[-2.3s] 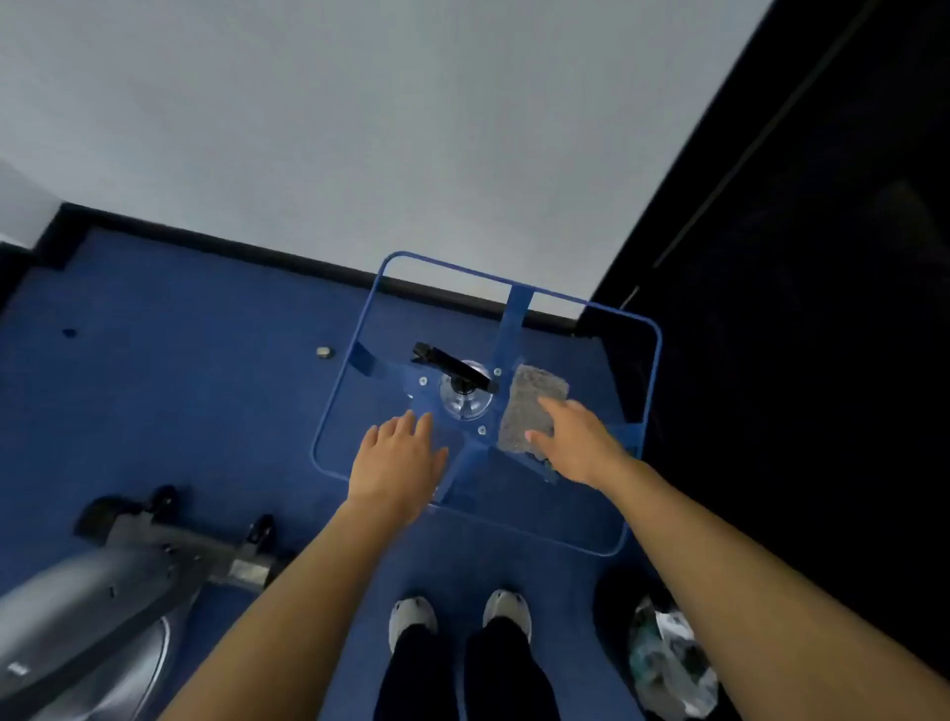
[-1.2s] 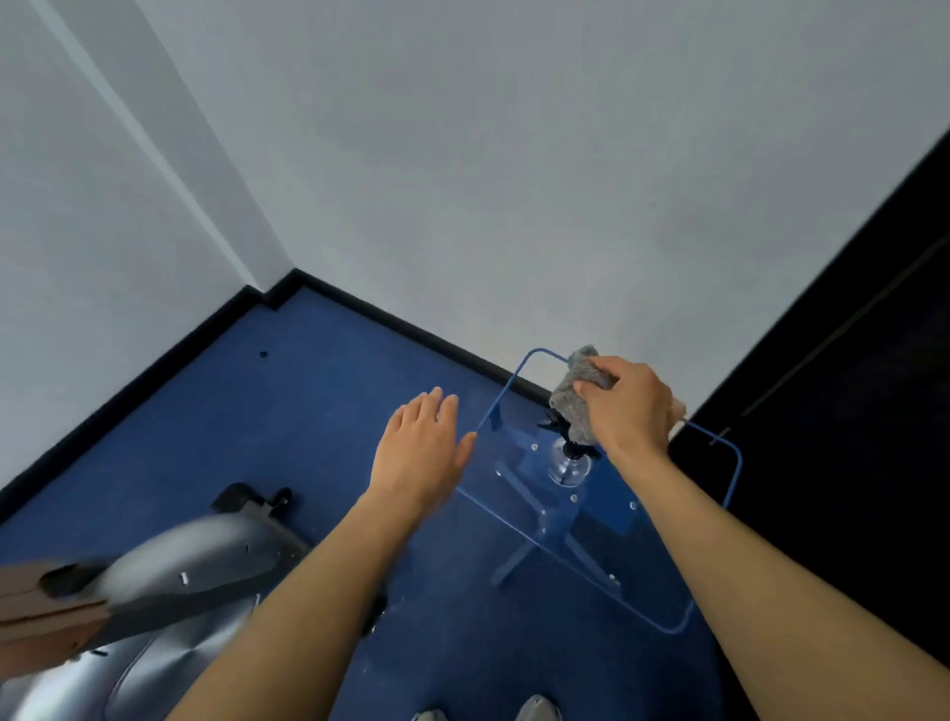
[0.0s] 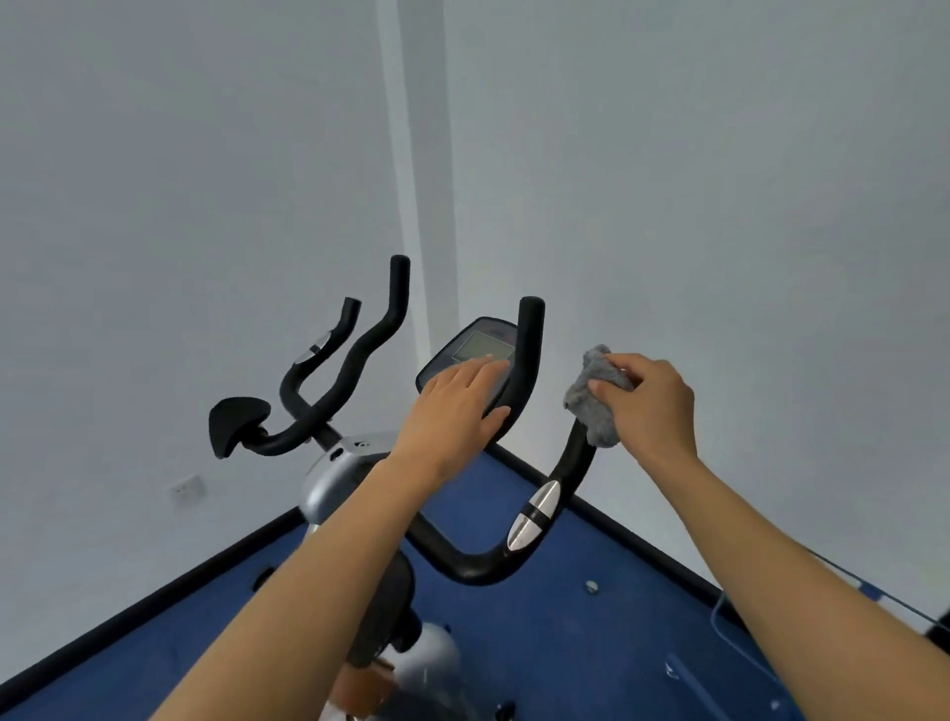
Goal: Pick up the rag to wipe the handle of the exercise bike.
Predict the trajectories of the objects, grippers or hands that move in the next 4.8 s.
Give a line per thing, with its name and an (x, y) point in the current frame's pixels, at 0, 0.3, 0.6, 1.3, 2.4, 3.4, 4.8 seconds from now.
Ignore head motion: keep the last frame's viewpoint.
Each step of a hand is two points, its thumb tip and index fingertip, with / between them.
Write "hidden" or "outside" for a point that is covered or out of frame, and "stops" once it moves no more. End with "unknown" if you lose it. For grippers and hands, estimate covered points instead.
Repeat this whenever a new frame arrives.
gray fluffy rag: (594, 395) (570, 377) (552, 373) (520, 359) (518, 341) (520, 360) (508, 407)
left hand: (506, 400)/(505, 350) (511, 354)/(520, 314) (519, 319)/(531, 294) (528, 306)/(526, 297) (526, 300)/(525, 293) (525, 308)/(522, 290) (521, 350)/(525, 298)
right hand: (592, 378)/(597, 356) (567, 358)/(570, 340) (551, 347)/(556, 333) (527, 341)/(533, 336) (521, 317)/(544, 315) (528, 347)/(534, 321) (516, 390)/(512, 375)

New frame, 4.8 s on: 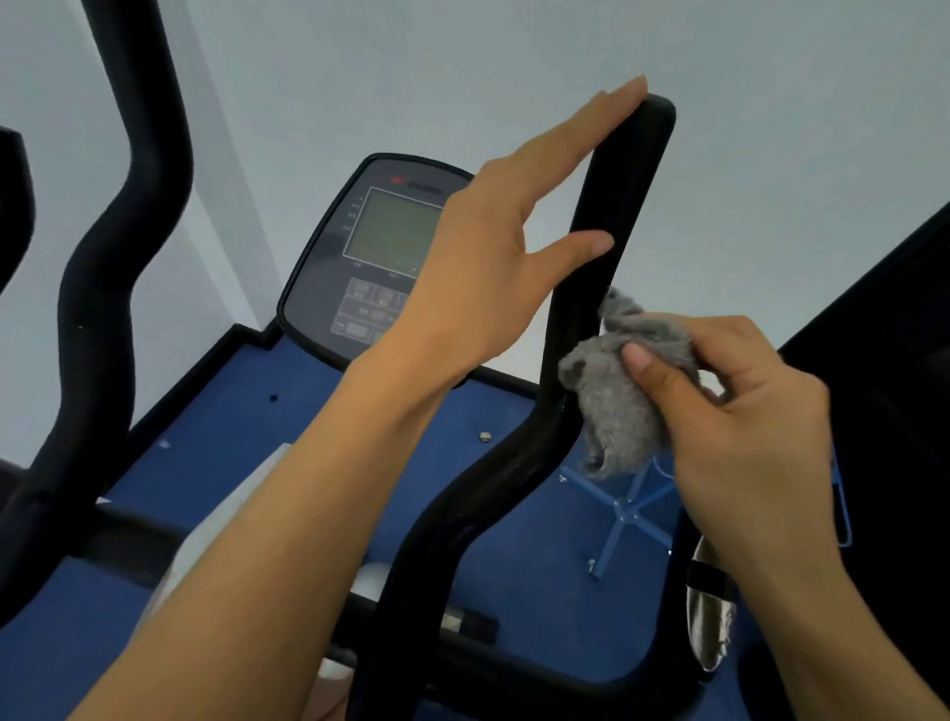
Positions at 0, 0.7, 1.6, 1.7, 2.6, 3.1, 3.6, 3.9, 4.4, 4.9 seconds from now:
gray fluffy rag: (623, 387) (580, 424) (563, 451) (572, 447) (528, 480) (556, 496) (528, 488) (524, 505) (460, 565) (443, 566)
left hand: (596, 238)/(609, 91) (578, 277)/(558, 152) (569, 322)/(567, 204) (568, 321)/(566, 203) (311, 497)/(339, 434) (322, 521)/(346, 467) (316, 551)/(329, 473) (310, 553)/(315, 476) (288, 553)/(298, 467) (232, 588)/(266, 486)
right hand: (625, 341)/(624, 311) (573, 394)/(575, 344) (565, 433)/(571, 378) (565, 422)/(572, 373) (535, 458)/(544, 405) (561, 449)/(563, 412) (521, 462)/(527, 412) (528, 464)/(529, 426) (441, 546)/(435, 502) (427, 545)/(436, 490)

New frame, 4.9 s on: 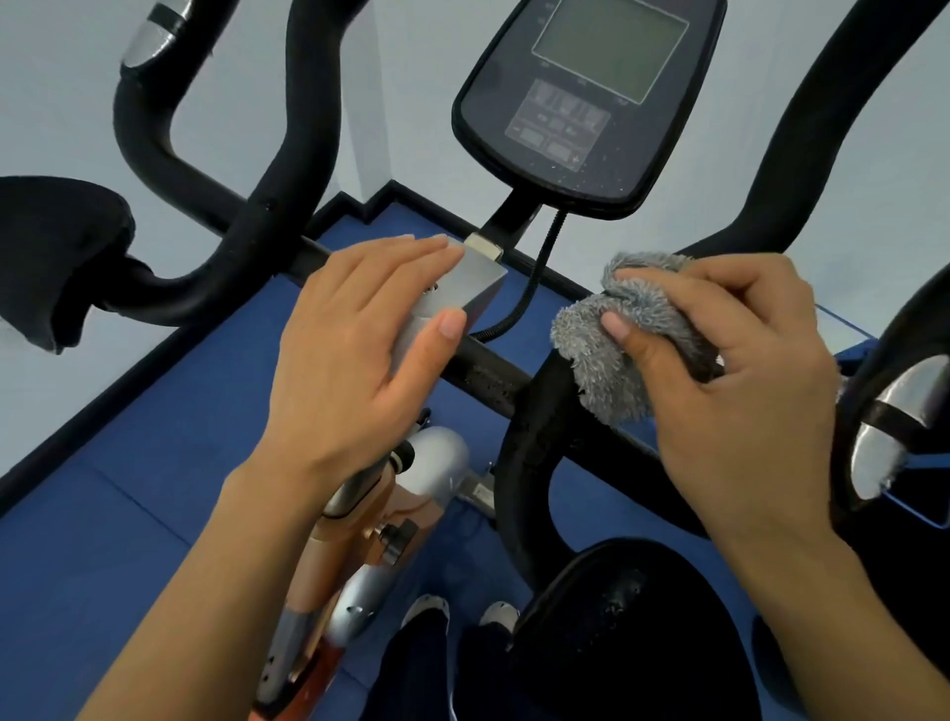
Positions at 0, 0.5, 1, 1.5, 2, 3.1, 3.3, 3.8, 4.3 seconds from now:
gray fluffy rag: (620, 337) (630, 359) (570, 418) (572, 407) (542, 454) (484, 370) (476, 386) (544, 330) (631, 459)
left hand: (451, 286)/(456, 239) (448, 286)/(453, 245) (443, 284)/(450, 241) (439, 278)/(446, 238) (436, 281)/(444, 237) (347, 251)/(390, 219) (352, 242)/(393, 215) (381, 251)/(413, 225) (456, 289)/(464, 266)
right hand: (613, 310)/(629, 265) (634, 334)/(640, 281) (564, 411)/(569, 344) (567, 384)/(559, 331) (533, 438)/(552, 369) (464, 344)/(478, 315) (447, 346)/(452, 330) (530, 287)/(546, 244) (606, 423)/(617, 383)

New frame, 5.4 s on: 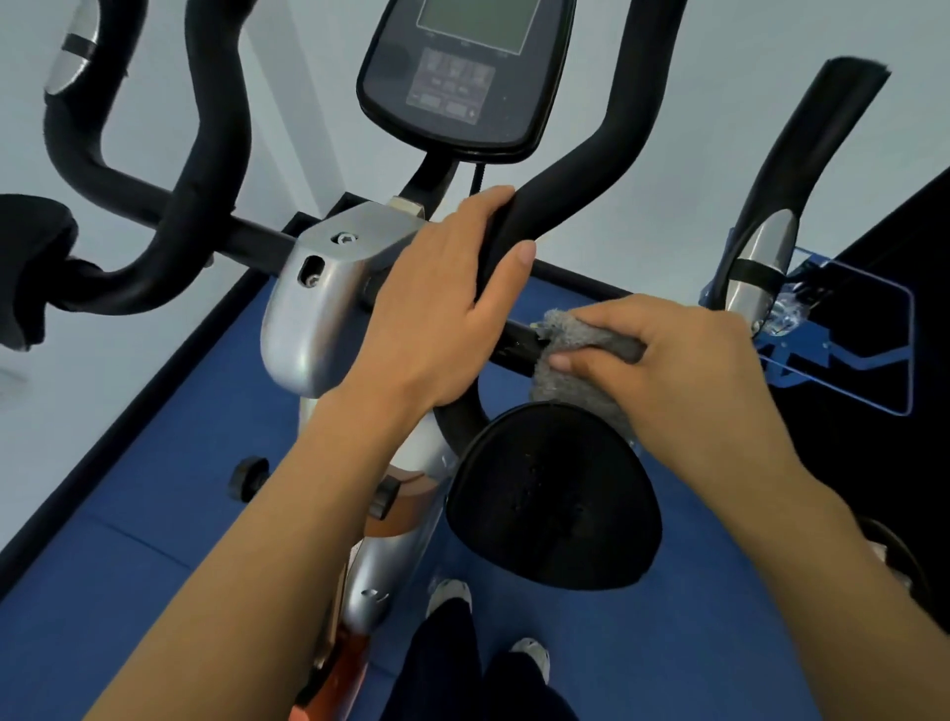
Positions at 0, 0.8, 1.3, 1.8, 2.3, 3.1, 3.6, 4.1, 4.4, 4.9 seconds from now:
gray fluffy rag: (576, 369) (558, 357) (646, 393) (708, 377) (698, 373) (736, 295) (788, 241) (793, 210) (819, 155) (848, 142)
left hand: (522, 237)/(517, 186) (512, 218)/(511, 181) (533, 233)/(512, 184) (539, 237)/(509, 179) (568, 240)/(523, 177) (650, 187)/(595, 100) (650, 181)/(595, 100) (653, 183)/(597, 93) (651, 180)/(598, 94) (653, 175)/(602, 95)
right hand: (556, 354)/(552, 327) (526, 342)/(520, 317) (635, 372)/(644, 343) (721, 343)/(749, 334) (726, 342)/(755, 328) (757, 248)/(780, 224) (812, 187)/(827, 189) (813, 142)/(856, 164) (862, 92)/(873, 113) (887, 68)/(889, 54)

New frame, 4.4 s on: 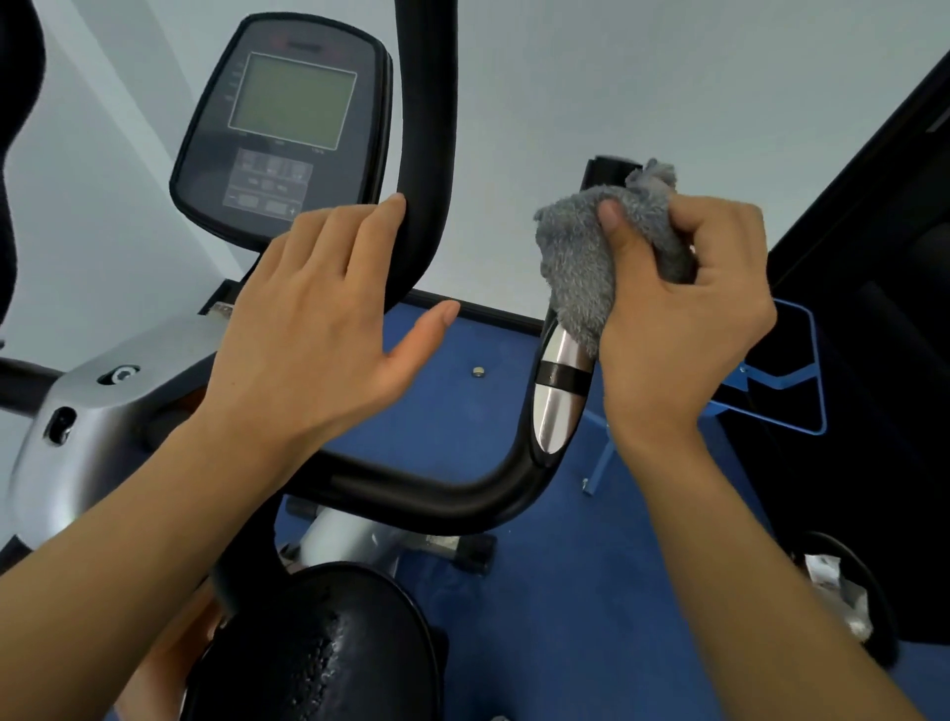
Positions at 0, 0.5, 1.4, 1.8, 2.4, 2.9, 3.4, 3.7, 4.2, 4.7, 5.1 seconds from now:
gray fluffy rag: (603, 250) (615, 242) outside (353, 705) (329, 720) outside outside outside outside outside outside
left hand: (440, 288)/(381, 200) (435, 285)/(381, 203) (196, 510)/(227, 403) (213, 520)/(227, 402) (235, 530)/(228, 400) (244, 537)/(235, 400) (228, 555)/(237, 397) (245, 538)/(237, 399) (246, 532)/(242, 402) (254, 528)/(233, 403) outside
right hand: (622, 191)/(643, 207) (623, 175)/(632, 157) outside/(379, 636) (372, 686)/(358, 635) (369, 702)/(347, 660) (302, 688)/(290, 647) (294, 694)/(279, 653) outside/(227, 658) outside outside outside

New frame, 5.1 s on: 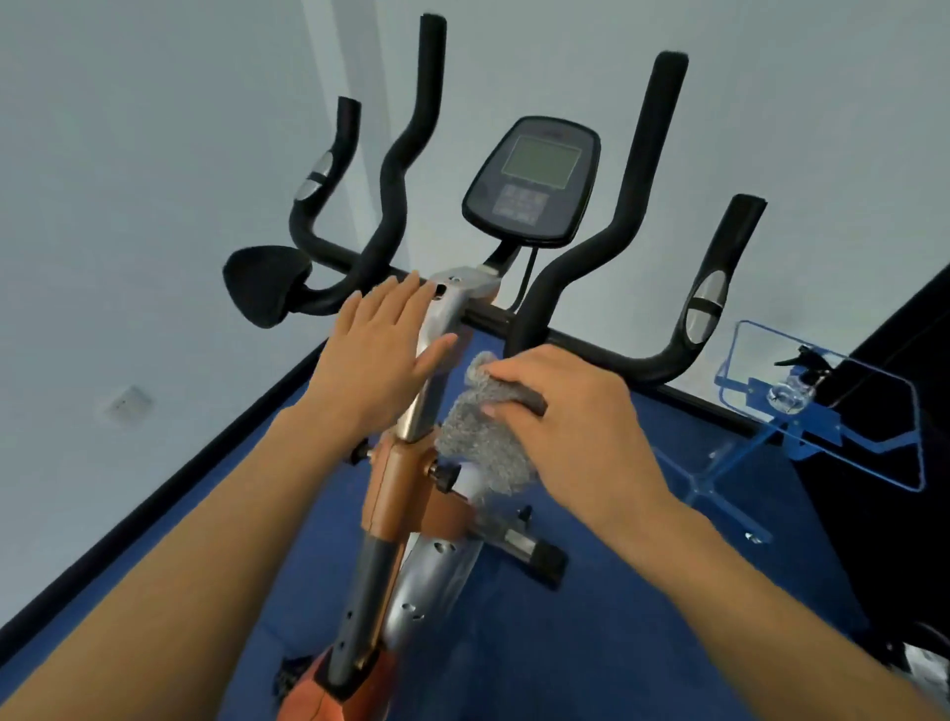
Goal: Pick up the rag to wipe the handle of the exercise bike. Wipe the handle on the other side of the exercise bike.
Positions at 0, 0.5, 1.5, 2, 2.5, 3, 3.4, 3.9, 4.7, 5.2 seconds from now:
gray fluffy rag: (487, 425) (337, 407) hidden hidden outside outside (26, 213) (270, 166) (353, 132) (337, 133)
left hand: (448, 329)/(430, 272) (173, 477)/(85, 402) unknown
right hand: (487, 397)/(480, 367) (307, 385)/(251, 309) unknown

